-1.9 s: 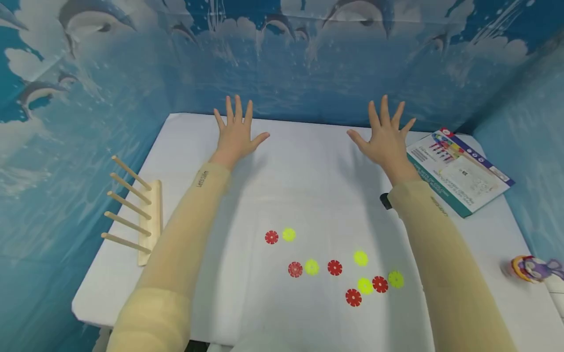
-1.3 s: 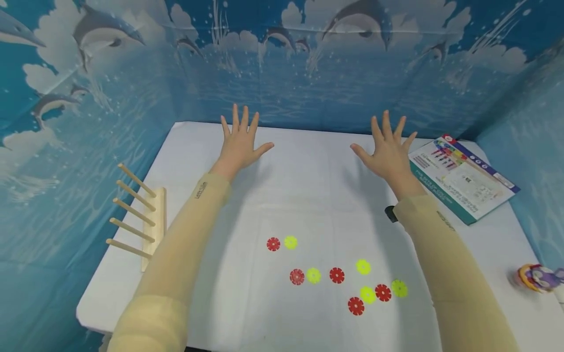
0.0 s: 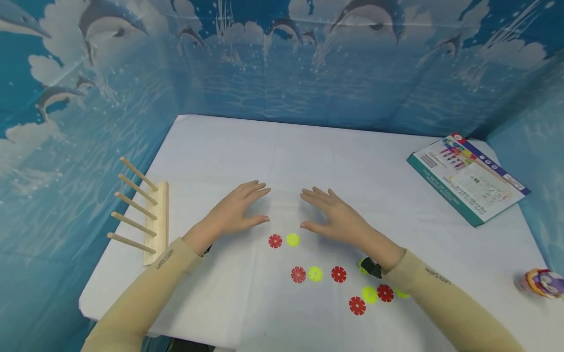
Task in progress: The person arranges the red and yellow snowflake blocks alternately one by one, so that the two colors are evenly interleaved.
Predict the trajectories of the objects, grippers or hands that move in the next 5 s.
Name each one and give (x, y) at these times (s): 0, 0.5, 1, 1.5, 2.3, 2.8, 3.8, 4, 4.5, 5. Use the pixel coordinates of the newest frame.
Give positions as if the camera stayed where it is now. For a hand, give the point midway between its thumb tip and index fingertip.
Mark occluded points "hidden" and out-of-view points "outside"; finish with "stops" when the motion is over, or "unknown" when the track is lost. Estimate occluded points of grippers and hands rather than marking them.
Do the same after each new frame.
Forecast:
red snowflake block: (275, 241) (275, 241) (275, 240) (274, 240) (267, 198) (262, 191) stops
yellow snowflake block: (293, 240) (293, 240) (292, 238) (292, 239) (282, 202) (275, 192) stops
left hand: (277, 204) (279, 230) (285, 242) (284, 241) (276, 195) (272, 190) (270, 191) (270, 190) (279, 190) (279, 191)
right hand: (310, 211) (299, 233) (297, 241) (299, 243) (289, 201) (283, 190) (280, 190) (280, 190) (283, 186) (295, 204)

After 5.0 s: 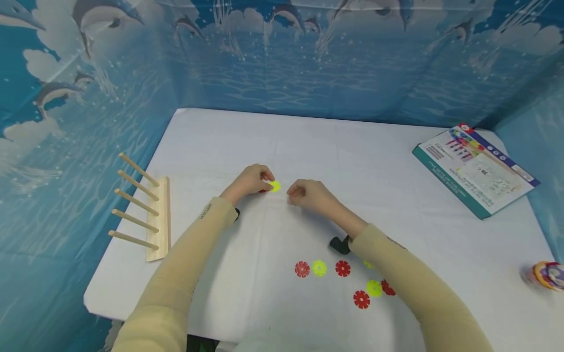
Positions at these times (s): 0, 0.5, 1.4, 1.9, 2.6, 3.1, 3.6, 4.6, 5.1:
red snowflake block: (302, 269) (302, 269) (302, 268) (302, 268) (296, 195) (288, 187) stops
left hand: (281, 185) (281, 184) (282, 184) (282, 184) (281, 184) (282, 185) (282, 185) (288, 183) (293, 185)
right hand: (297, 198) (310, 252) (310, 273) (309, 268) (304, 194) (298, 185) stops

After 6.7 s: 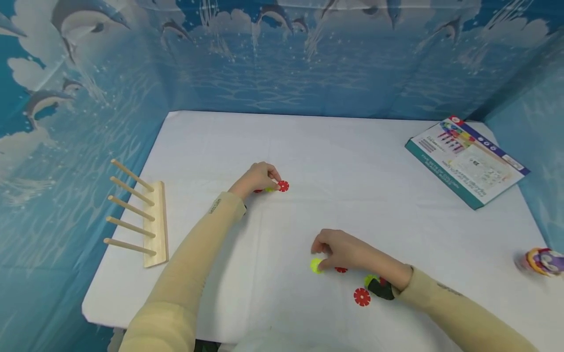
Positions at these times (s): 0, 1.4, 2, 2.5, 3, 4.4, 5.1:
yellow snowflake block: (317, 265) (311, 242) (297, 188) stops
left hand: (288, 185) (288, 186) (288, 186) (287, 186) (288, 186) (300, 185) (300, 185)
right hand: (325, 262) (321, 241) (307, 185) (307, 183) (307, 184) (308, 185) (329, 201)

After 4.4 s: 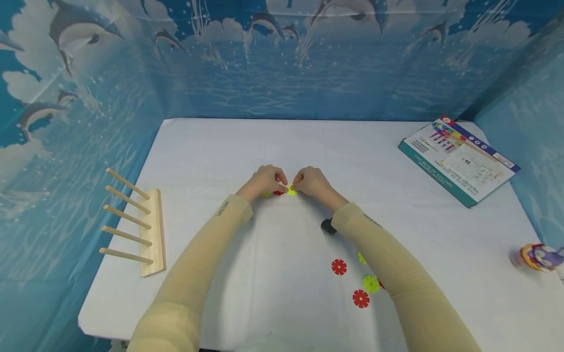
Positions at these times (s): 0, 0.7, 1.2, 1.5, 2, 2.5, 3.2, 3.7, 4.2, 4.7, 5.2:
red snowflake block: (339, 267) (339, 267) (339, 267) (339, 267) (340, 267) (332, 257) (308, 194) (304, 190) stops
right hand: (303, 188) (324, 203) (344, 257) (345, 270) (347, 272) (342, 257) (318, 192) stops

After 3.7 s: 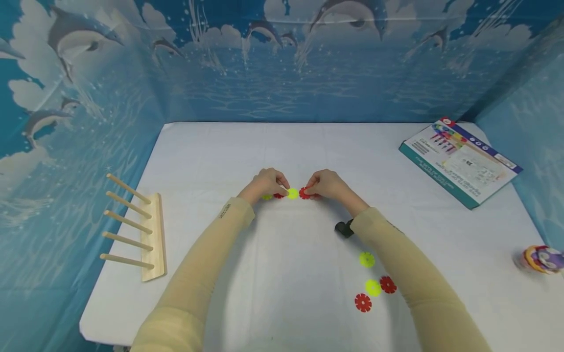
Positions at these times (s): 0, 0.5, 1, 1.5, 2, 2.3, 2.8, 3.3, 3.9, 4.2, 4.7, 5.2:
yellow snowflake block: (367, 259) (367, 259) (367, 259) (367, 259) (367, 259) (367, 259) (367, 259) (367, 259) (367, 259) (367, 259) (368, 261) (354, 237)
left hand: (297, 192) (297, 192) (297, 192) (303, 190) (310, 194) stops
right hand: (316, 191) (318, 192) (318, 193) (318, 193) (318, 193) (318, 193) (329, 197) (361, 230) (372, 259) (373, 261) (374, 264) (363, 236)

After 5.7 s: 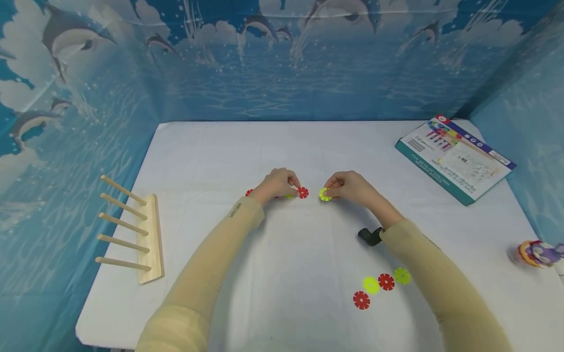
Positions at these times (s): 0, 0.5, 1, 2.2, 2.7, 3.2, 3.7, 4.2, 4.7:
left hand: (307, 192) (307, 192) (307, 192) (308, 191) (316, 191) stops
right hand: (334, 192) (328, 189) (327, 191) (327, 192) (327, 191) (327, 191) (332, 193) (360, 243) (363, 298)

